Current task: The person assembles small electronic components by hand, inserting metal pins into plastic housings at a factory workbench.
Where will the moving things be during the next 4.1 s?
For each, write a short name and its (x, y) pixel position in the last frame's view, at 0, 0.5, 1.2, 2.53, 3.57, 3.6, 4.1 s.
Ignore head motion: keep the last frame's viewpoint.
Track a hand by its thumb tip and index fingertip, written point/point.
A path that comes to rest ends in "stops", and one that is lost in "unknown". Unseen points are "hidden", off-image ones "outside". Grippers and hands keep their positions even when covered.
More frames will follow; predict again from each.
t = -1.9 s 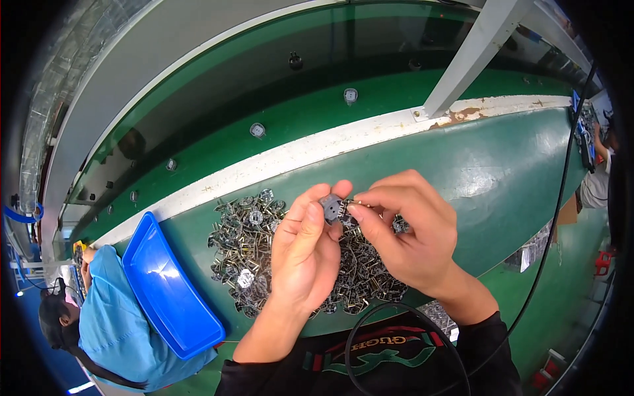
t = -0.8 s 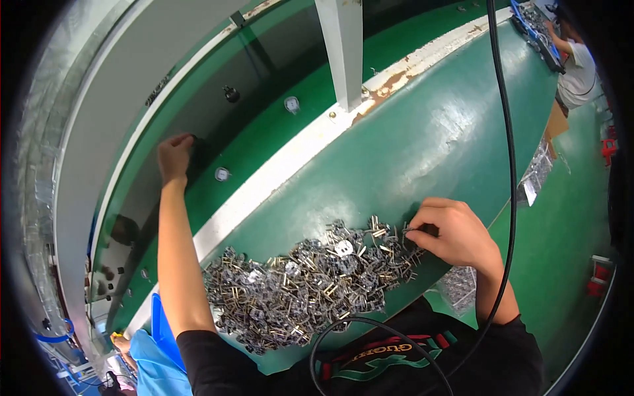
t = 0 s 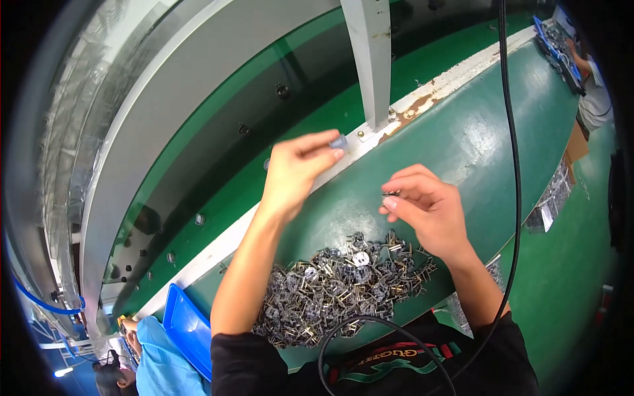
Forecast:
gray plastic housing: (338, 145) (333, 239) hidden hidden hidden hidden hidden
metal pin insert: (391, 194) (331, 248) hidden hidden hidden hidden hidden
gray plastic housing: (267, 164) (267, 164) (267, 164) (304, 259) hidden hidden hidden
gray plastic housing: (199, 219) (199, 219) (199, 219) (199, 219) (265, 160) (262, 162) (303, 199)
metal pin insert: hidden hidden hidden hidden (352, 224) (349, 223) (333, 200)
left hand: (340, 153)/(337, 138) (341, 255)/(328, 226) (236, 142)/(234, 137) (331, 252)/(327, 217) (255, 159)/(255, 147) (264, 165)/(268, 153) (286, 198)/(302, 183)
right hand: (390, 202)/(383, 189) (339, 242)/(337, 235) (358, 229)/(359, 219) (336, 235)/(331, 229) (359, 228)/(357, 224) (358, 225)/(356, 220) (349, 193)/(334, 184)

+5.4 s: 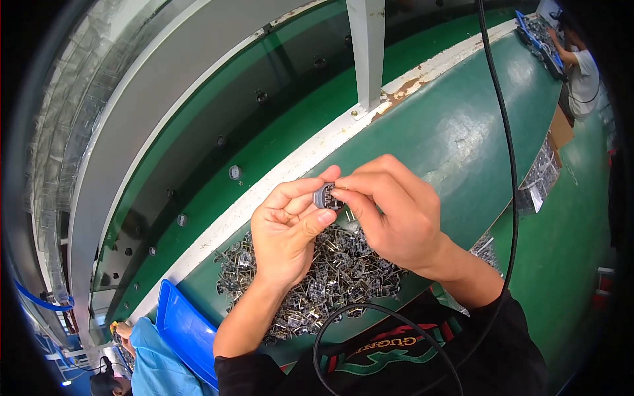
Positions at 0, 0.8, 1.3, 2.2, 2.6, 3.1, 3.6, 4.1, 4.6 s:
gray plastic housing: (322, 197) (316, 199) (243, 119) hidden hidden hidden hidden hidden hidden
gray plastic housing: (235, 172) (235, 172) (235, 172) (301, 104) (334, 179) (329, 197) (315, 189) (256, 106) hidden
gray plastic housing: (181, 220) (181, 220) (181, 220) (181, 220) (181, 220) (181, 220) (181, 220) (181, 220) (384, 60)
metal pin insert: hidden hidden hidden hidden hidden hidden hidden (358, 221) (356, 201)
left hand: (330, 215)/(317, 179) (327, 218)/(312, 180) (234, 124)/(234, 114) (292, 128)/(284, 114) (341, 202)/(341, 167) (333, 219)/(326, 175) (330, 202)/(322, 172) (255, 104)/(255, 100) (337, 102)/(340, 86)
right hand: (342, 193)/(348, 187) (341, 195)/(340, 185) (347, 206)/(366, 199) (353, 190)/(350, 180) (351, 182)/(351, 172) (363, 187)/(366, 177) (342, 186)/(340, 176) (362, 221)/(368, 209) (364, 206)/(365, 199)

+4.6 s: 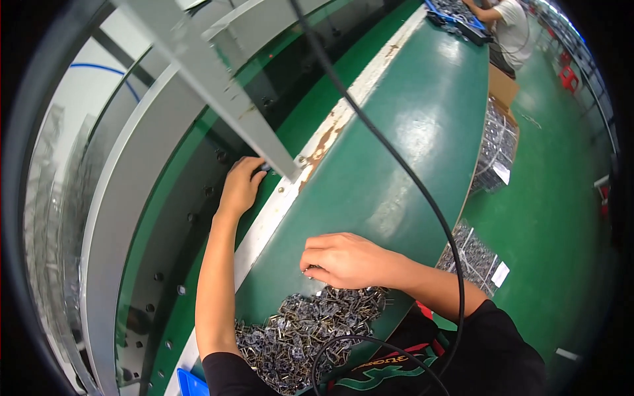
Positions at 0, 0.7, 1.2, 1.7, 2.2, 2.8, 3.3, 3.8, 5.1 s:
gray plastic housing: (266, 166) (255, 292) (236, 289) hidden hidden hidden hidden hidden hidden
metal pin insert: (305, 272) (279, 279) hidden hidden hidden hidden hidden hidden hidden
gray plastic housing: (200, 263) (200, 263) (200, 263) (200, 263) (248, 228) (252, 308) (240, 293) (165, 252) hidden
metal pin insert: hidden hidden hidden (327, 260) (277, 271) (292, 282) hidden hidden hidden
gray plastic housing: (181, 290) (181, 290) (181, 290) (181, 290) (181, 290) (181, 290) (181, 290) (181, 290) (263, 249)
left hand: (271, 178)/(269, 161) (291, 279)/(275, 260) (255, 268)/(256, 249) (202, 198)/(190, 190) (260, 232)/(254, 210) (290, 297)/(281, 268) (259, 276)/(260, 262) (157, 249)/(156, 246) (269, 257)/(264, 235)
right hand: (313, 274)/(313, 268) (286, 271)/(277, 268) (296, 258)/(285, 255) (335, 259)/(334, 260) (314, 254)/(305, 250) (281, 285)/(274, 283) (285, 270)/(270, 266) (284, 275)/(279, 272) (270, 244)/(263, 243)

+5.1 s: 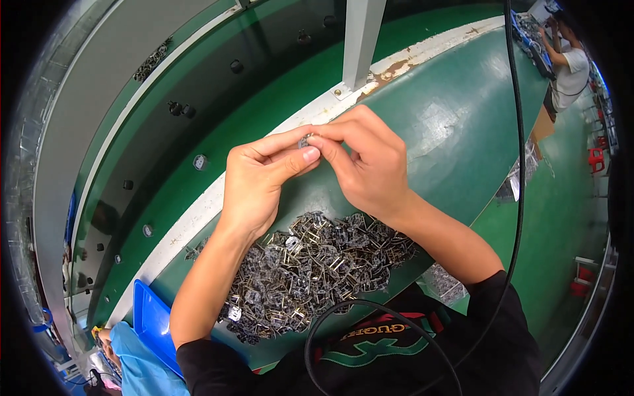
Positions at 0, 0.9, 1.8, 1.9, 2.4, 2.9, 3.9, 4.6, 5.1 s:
gray plastic housing: (304, 143) (317, 152) (186, 124) (188, 124) hidden hidden hidden hidden hidden
metal pin insert: (310, 138) (328, 153) hidden hidden hidden hidden hidden hidden hidden
gray plastic housing: hidden hidden hidden hidden (289, 32) (305, 33) (337, 177) (242, 117) (205, 89)
metal pin insert: hidden hidden (408, 204) (407, 205) (423, 155) (414, 157) (347, 180) (232, 110) hidden
left hand: (314, 152)/(313, 125) (319, 173)/(319, 129) (183, 120)/(184, 114) (186, 125)/(183, 121) (281, 38)/(273, 30) (309, 38)/(303, 28) (336, 191)/(345, 146) (236, 115)/(239, 105) (192, 94)/(182, 88)
right hand: (323, 136)/(319, 129) (337, 151)/(336, 142) (414, 195)/(404, 187) (418, 208)/(416, 200) (431, 178)/(430, 157) (416, 163)/(419, 153) (350, 172)/(352, 161) (401, 169)/(388, 157) (394, 210)/(398, 201)

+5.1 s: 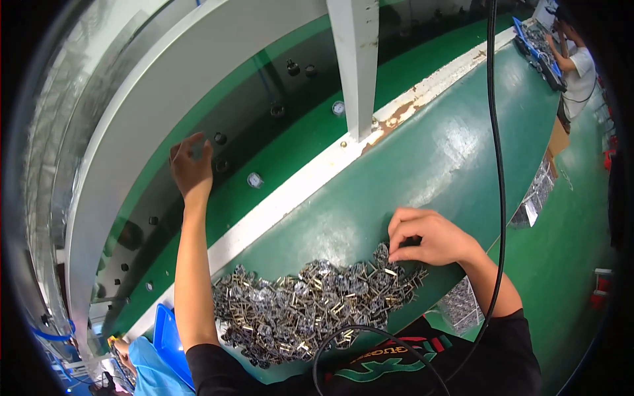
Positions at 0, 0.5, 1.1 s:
gray plastic housing: (338, 108) (323, 149) (298, 215)
metal pin insert: hidden (390, 220) (363, 230)
left hand: (208, 144)/(199, 136) (326, 66)/(329, 60) (277, 213)/(298, 198)
right hand: (393, 257)/(397, 249) (410, 213)/(402, 202) (366, 243)/(369, 234)

